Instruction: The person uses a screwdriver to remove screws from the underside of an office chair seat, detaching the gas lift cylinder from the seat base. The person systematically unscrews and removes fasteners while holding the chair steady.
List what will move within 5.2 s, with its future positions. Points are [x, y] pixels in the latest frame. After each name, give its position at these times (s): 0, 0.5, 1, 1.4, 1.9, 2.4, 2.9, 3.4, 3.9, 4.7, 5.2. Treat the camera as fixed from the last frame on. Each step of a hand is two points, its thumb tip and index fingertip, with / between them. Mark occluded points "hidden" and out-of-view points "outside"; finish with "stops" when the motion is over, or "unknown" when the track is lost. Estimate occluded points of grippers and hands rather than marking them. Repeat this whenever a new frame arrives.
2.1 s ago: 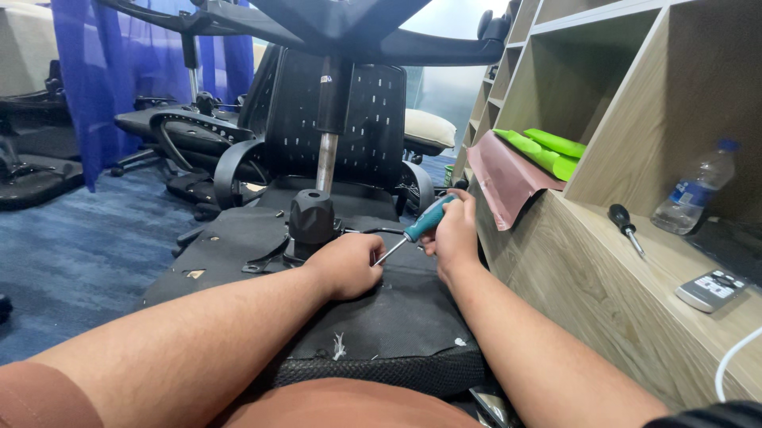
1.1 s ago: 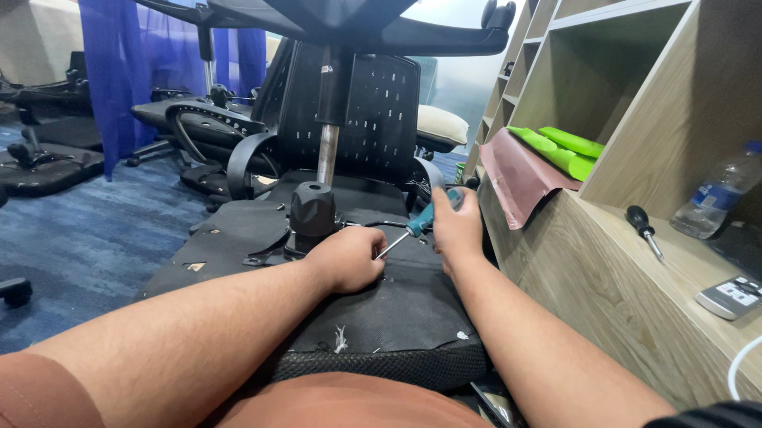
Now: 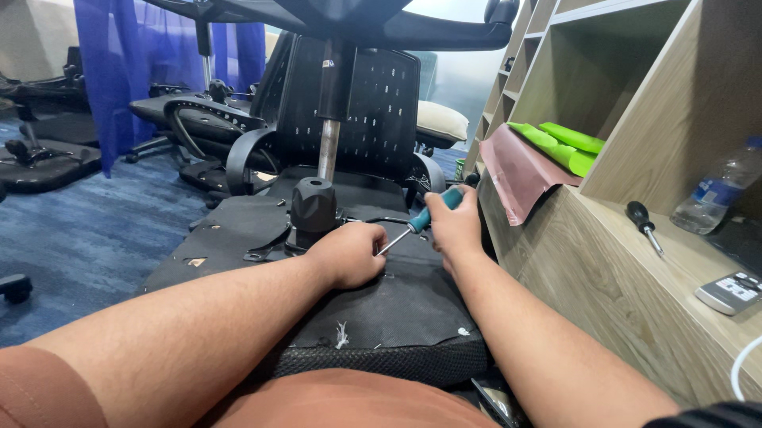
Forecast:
right hand: [430, 194]/[451, 185] [447, 196]/[448, 182] [433, 190]/[447, 192] [439, 187]/[447, 193] [449, 188]/[446, 182] [442, 193]/[446, 188] [430, 188]/[448, 183] [452, 195]/[446, 181] [433, 193]/[452, 193] [436, 190]/[445, 195] [456, 201]/[453, 191]

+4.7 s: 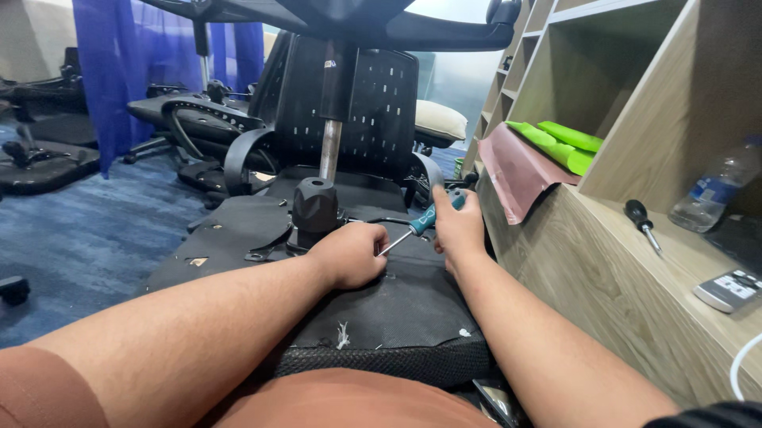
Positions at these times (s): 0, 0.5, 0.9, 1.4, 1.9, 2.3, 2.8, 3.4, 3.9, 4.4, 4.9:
teal-handled screwdriver: [420, 224] [422, 229] [424, 229] [423, 226] [419, 220] [410, 214] [403, 211] stops
left hand: [381, 259]/[381, 255] [378, 264]/[380, 259] [378, 267]/[381, 259] [378, 265]/[381, 258] [379, 261]/[379, 255] [381, 258]/[381, 254] [392, 242]/[382, 253] stops
right hand: [438, 189]/[446, 194] [458, 200]/[455, 190] [457, 205]/[457, 191] [449, 196]/[454, 190] [451, 195]/[451, 180] [441, 172]/[435, 168] [430, 170]/[421, 164] [419, 171]/[415, 161] [423, 166]/[407, 154] [419, 164]/[414, 166] [416, 166]/[411, 168]

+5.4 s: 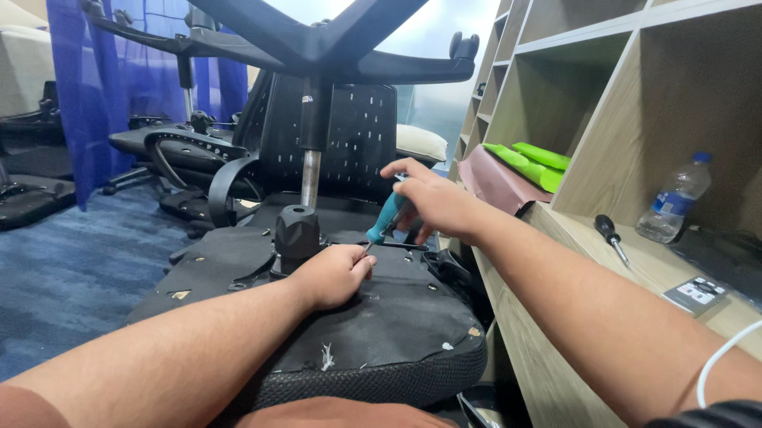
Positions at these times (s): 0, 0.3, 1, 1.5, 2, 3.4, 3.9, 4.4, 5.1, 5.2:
right hand: [402, 189]/[389, 180] [397, 200]/[386, 168] [394, 201]/[391, 176] [391, 189]/[388, 191] [394, 200]/[387, 184] [389, 203]/[391, 196] [399, 199]/[388, 188] [388, 194]/[394, 190] [393, 196]/[397, 198] [397, 201]/[396, 200]

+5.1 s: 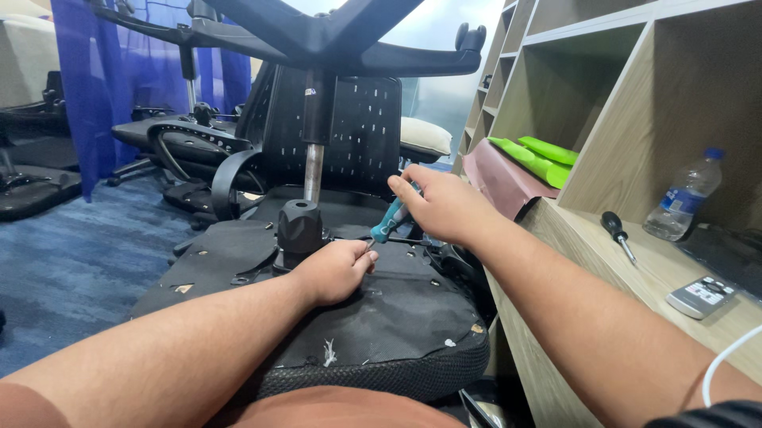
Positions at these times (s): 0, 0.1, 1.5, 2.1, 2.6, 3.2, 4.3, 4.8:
right hand: [396, 189]/[401, 191] [400, 194]/[399, 193] [394, 192]/[400, 185] [396, 200]/[387, 175] [400, 192]/[400, 192] [395, 207]/[392, 182] [396, 204]/[390, 184] [391, 192]/[397, 193]

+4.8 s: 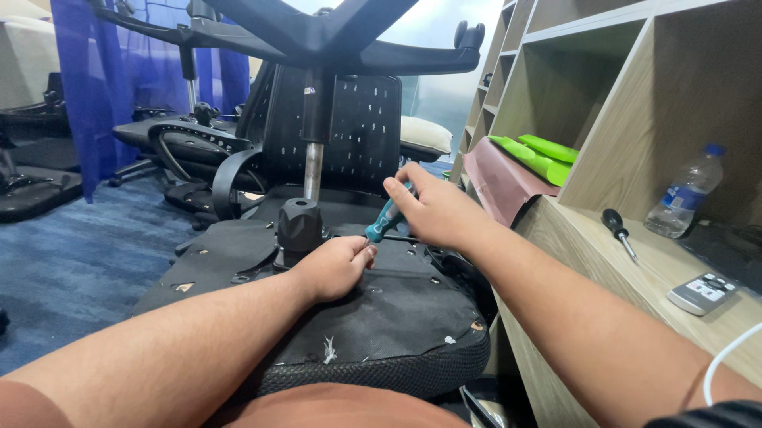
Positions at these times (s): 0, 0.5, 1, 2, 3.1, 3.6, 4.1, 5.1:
right hand: [391, 191]/[397, 192] [399, 209]/[395, 189] [398, 204]/[395, 189] [391, 206]/[386, 170] [393, 196]/[395, 196] [393, 207]/[388, 177] [400, 204]/[398, 190] [397, 210]/[396, 186]

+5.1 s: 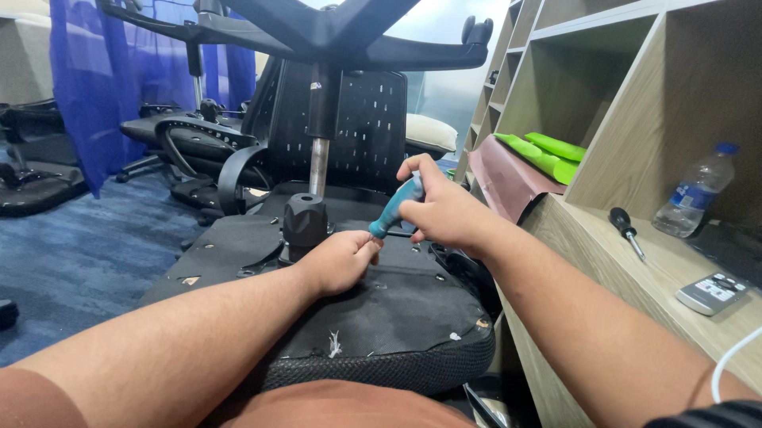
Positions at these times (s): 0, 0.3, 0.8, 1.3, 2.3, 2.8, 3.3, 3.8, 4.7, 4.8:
teal-handled screwdriver: [380, 225] [381, 227] [379, 226] [377, 227] [285, 151] [209, 175] [232, 191] [224, 202] [224, 209] [227, 209]
left hand: [380, 243]/[376, 264] [380, 245]/[375, 264] [380, 242]/[373, 263] [384, 251]/[377, 253] [293, 148]/[281, 145] [215, 163]/[196, 158] [242, 187]/[190, 146] [215, 156]/[176, 148] [202, 160]/[187, 163] [200, 165]/[189, 165]
right hand: [402, 206]/[402, 181] [396, 199]/[399, 186] [404, 203]/[397, 176] [385, 194]/[394, 164] [333, 279]/[325, 258] [333, 279]/[325, 259] [332, 280]/[325, 259] [333, 279]/[328, 252] [292, 240]/[311, 197] [294, 236]/[316, 197]

